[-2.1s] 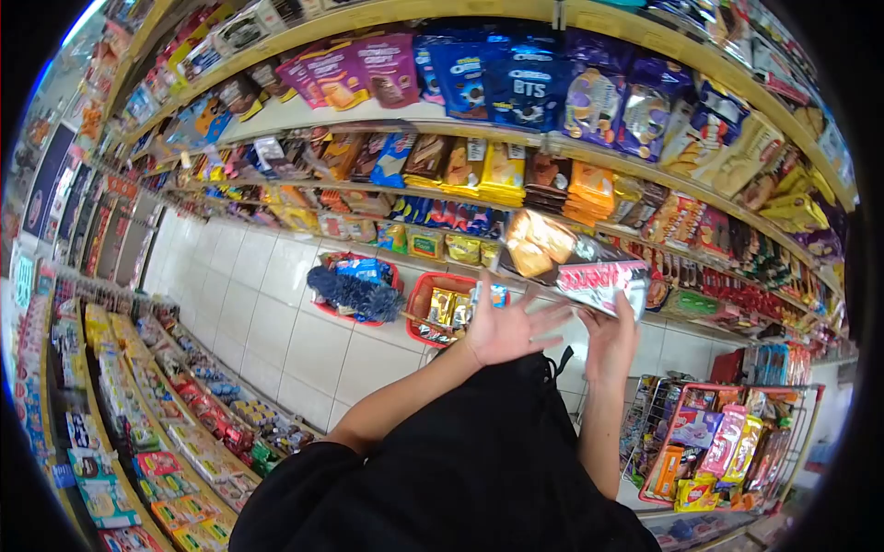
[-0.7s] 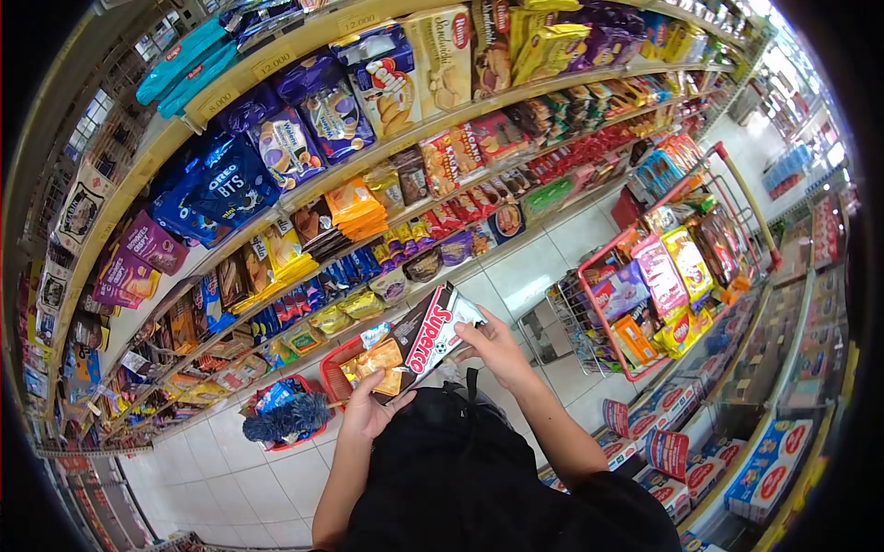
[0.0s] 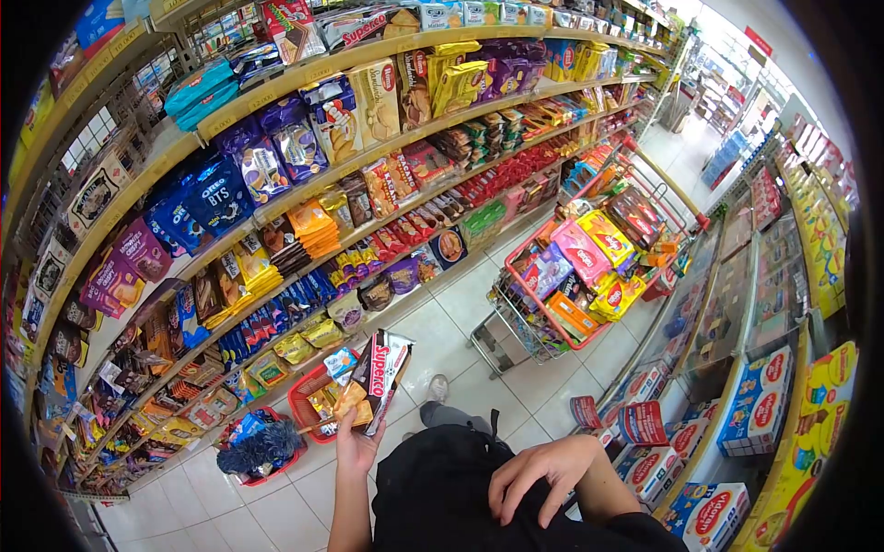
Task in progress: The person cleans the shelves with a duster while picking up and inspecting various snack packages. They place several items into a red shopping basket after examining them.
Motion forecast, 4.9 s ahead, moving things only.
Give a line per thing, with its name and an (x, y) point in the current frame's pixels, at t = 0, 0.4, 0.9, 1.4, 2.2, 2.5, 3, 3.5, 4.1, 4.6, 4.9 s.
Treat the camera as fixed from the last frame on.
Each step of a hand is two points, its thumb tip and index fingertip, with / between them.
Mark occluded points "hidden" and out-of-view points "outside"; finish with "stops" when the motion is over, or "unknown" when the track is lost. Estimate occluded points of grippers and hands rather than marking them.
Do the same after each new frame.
black and white Superco cracker pack: (373, 382) (401, 388) (499, 347) (518, 336) (575, 322) (587, 321) (545, 313) (464, 303) (405, 149) outside outside
left hand: (351, 410)/(358, 400) (386, 416)/(391, 406) (495, 371)/(493, 364) (522, 358)/(515, 348) (581, 349)/(564, 334) (575, 345)/(566, 336) (559, 364)/(542, 347) (499, 346)/(469, 331) (385, 170)/(361, 136) (315, 120)/(299, 109) (317, 126)/(303, 121)
right hand: (541, 525)/(505, 524) (606, 486)/(595, 488) (706, 418)/(699, 420) (645, 356)/(629, 354) (601, 333)/(590, 325) (606, 331)/(598, 319) (572, 317)/(556, 304) (526, 313)/(503, 291) (451, 118)/(425, 91) outside outside

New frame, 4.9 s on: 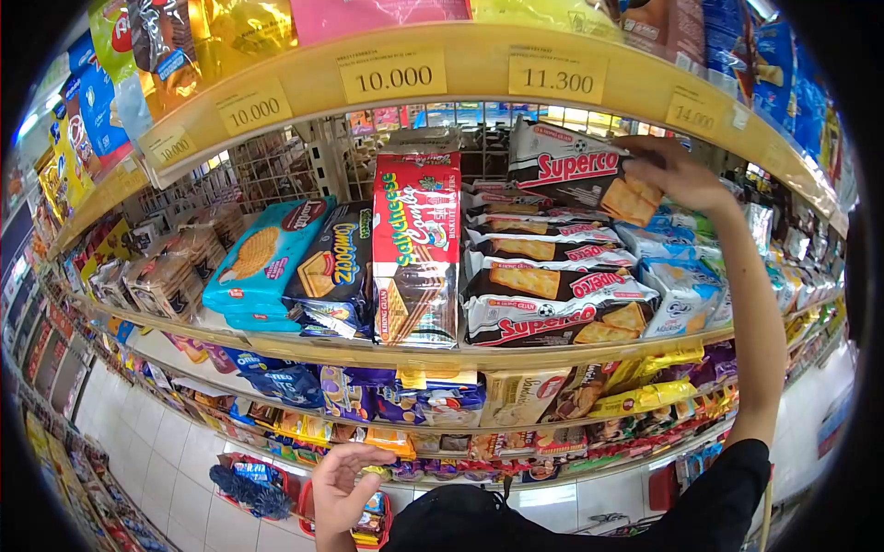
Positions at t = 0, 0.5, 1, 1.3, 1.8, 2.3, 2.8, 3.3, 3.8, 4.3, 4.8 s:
black and white Superco cracker pack: (583, 171) (562, 243) (559, 243) (552, 196) (556, 227) (545, 198) (550, 219) (552, 216) (548, 215) hidden hidden
left hand: (378, 475)/(369, 447) (396, 473)/(387, 450) (406, 484)/(399, 463) (410, 489)/(405, 467) (403, 496)/(397, 477) (411, 490)/(408, 474) (408, 491)/(405, 475) (406, 488)/(403, 474) (420, 487)/(418, 471) outside outside
right hand: (629, 166)/(619, 144) (592, 204)/(597, 231) (615, 277)/(590, 205) (604, 235)/(591, 162) (610, 270)/(595, 193) (591, 237)/(587, 156) (597, 229)/(588, 174) (598, 214)/(582, 169) (613, 203)/(612, 145) outside/(469, 508) outside/(357, 551)

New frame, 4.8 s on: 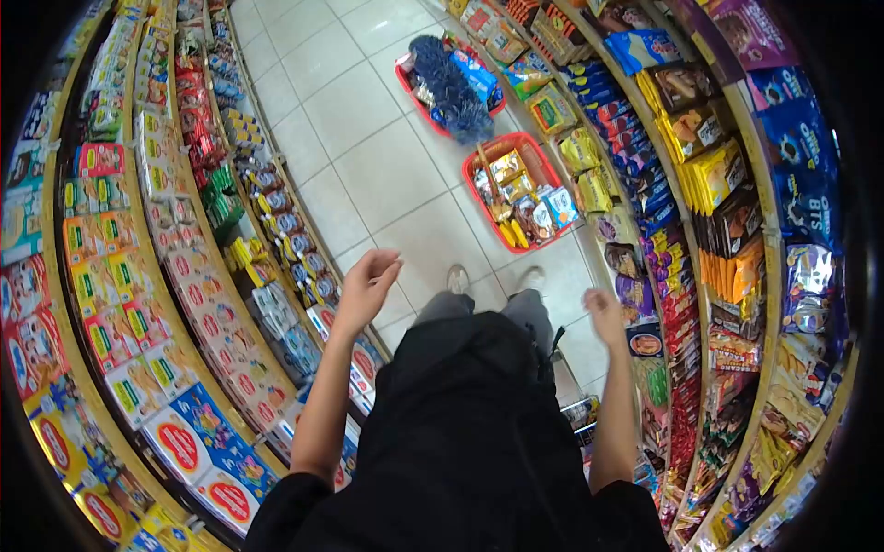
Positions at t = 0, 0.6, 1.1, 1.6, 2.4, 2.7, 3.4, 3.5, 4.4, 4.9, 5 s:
black and white Superco cracker pack: hidden hidden (498, 185) (500, 203) (476, 120) (460, 101) (403, 41) (421, 46) (384, 43) (363, 81) (360, 88)
blue fluffy duster with wooden handle: (452, 94) (452, 91) (463, 133) (436, 322) (516, 157) (442, 55) outside outside outside outside outside
left hand: (396, 266)/(396, 257) (405, 228)/(405, 229) (412, 203)/(412, 205) (487, 199)/(504, 185) (485, 80)/(504, 112) (462, 43)/(489, 66) (409, 10)/(439, 33) (426, 16)/(454, 45) (400, 4)/(438, 26) (409, 12)/(437, 28) (414, 26)/(440, 52)
right hand: (589, 297)/(586, 295) (487, 160)/(500, 157) (477, 211)/(481, 216) (366, 330)/(356, 332) (430, 296)/(423, 308) (410, 292)/(405, 309) (436, 214)/(431, 241) (424, 237)/(418, 261) (396, 245)/(395, 274) (389, 266)/(393, 292) (404, 258)/(407, 283)

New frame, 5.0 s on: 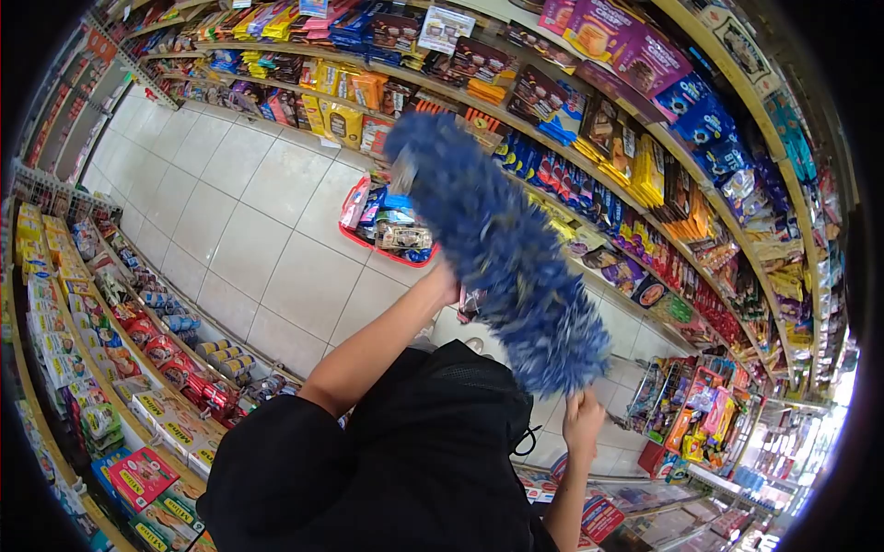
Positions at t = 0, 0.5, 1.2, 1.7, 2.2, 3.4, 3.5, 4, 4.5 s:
black and white Superco cracker pack: (467, 304) (480, 258) (499, 190) (469, 228) (352, 314) (616, 310) (638, 332) (755, 346) (846, 254)
blue fluffy duster with wooden handle: (500, 255) (520, 259) (563, 281) (548, 269) (490, 281) (427, 218) stops
left hand: (478, 227)/(505, 239) (475, 224)/(490, 230) (509, 209)/(491, 193) (476, 241)/(453, 215) (346, 316)/(335, 315) (610, 304)/(608, 291) (642, 337)/(639, 321) (754, 343)/(760, 315) (839, 242)/(847, 227)
right hand: (571, 389)/(576, 399) (582, 386)/(584, 401) (572, 375)/(575, 391) (553, 362)/(551, 382) (501, 354)/(508, 362) (614, 365)/(609, 358) (628, 365)/(626, 357) (749, 364)/(755, 361) unknown

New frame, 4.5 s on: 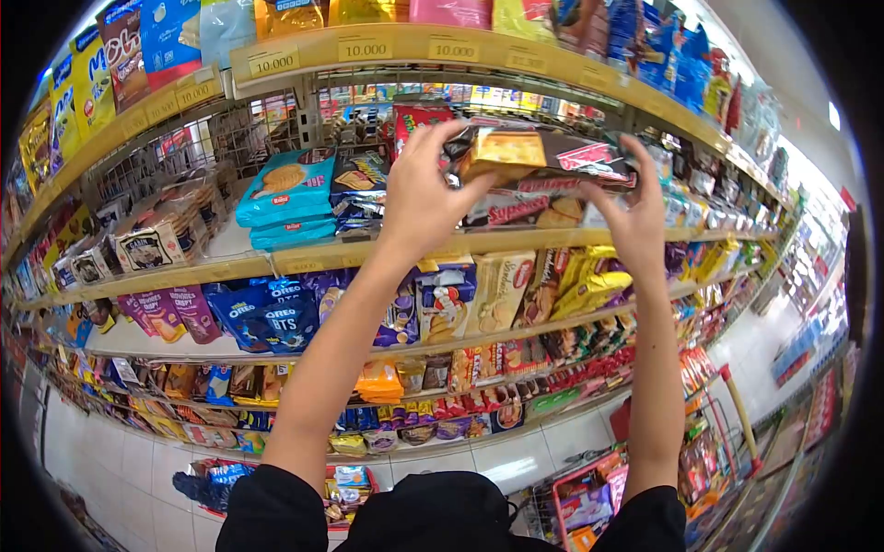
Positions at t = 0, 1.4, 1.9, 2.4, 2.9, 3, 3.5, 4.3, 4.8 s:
black and white Superco cracker pack: (541, 156) (515, 147) (515, 147) hidden hidden hidden hidden hidden hidden
black and white Superco cracker pack: hidden hidden hidden hidden hidden hidden (310, 502) (276, 547) outside
left hand: (485, 177)/(464, 130) (528, 152)/(503, 115) (527, 151)/(512, 104) (367, 496)/(357, 490) outside outside outside (258, 545)/(273, 537) outside
right hand: (590, 182)/(619, 145) (553, 118)/(540, 116) (573, 118)/(560, 114) (564, 358)/(542, 350) (424, 520)/(429, 520) (399, 526)/(403, 526) (315, 503)/(317, 496) (276, 529)/(281, 521) (260, 509)/(270, 507)

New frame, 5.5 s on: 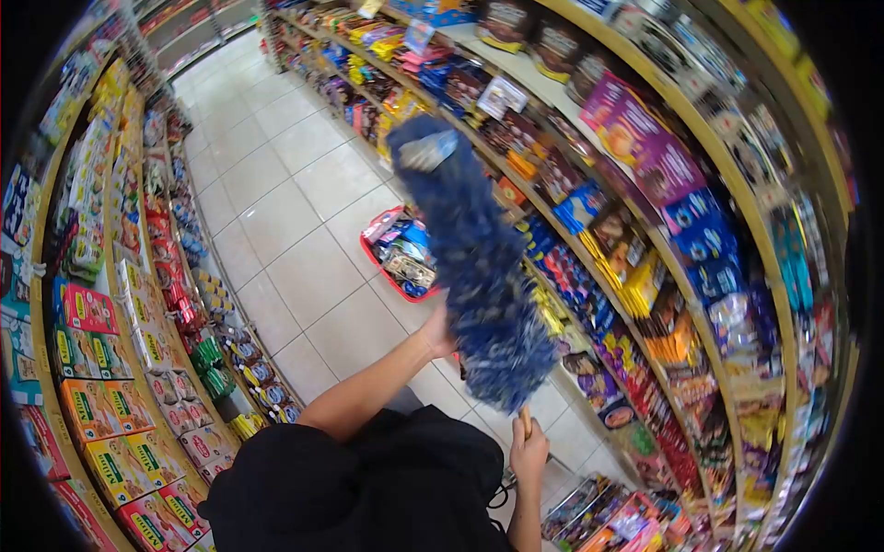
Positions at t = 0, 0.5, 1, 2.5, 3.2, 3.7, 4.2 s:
black and white Superco cracker pack: (443, 289) (550, 447) hidden (523, 410) (531, 412) (537, 452) (447, 431)
blue fluffy duster with wooden handle: (472, 269) (641, 413) (560, 501) (604, 475) (626, 462) (611, 481) (562, 482)
left hand: (453, 282)/(484, 289) (548, 407)/(570, 416) (516, 393)/(531, 394) (525, 399)/(541, 398) (532, 408)/(531, 404) (528, 470)/(537, 431) (482, 446)/(486, 425)
right hand: (517, 422)/(523, 427) (579, 484)/(572, 491) (545, 539)/(546, 542) (544, 518)/(540, 521) (558, 505)/(548, 508) (561, 511)/(559, 517) (537, 501)/(544, 507)

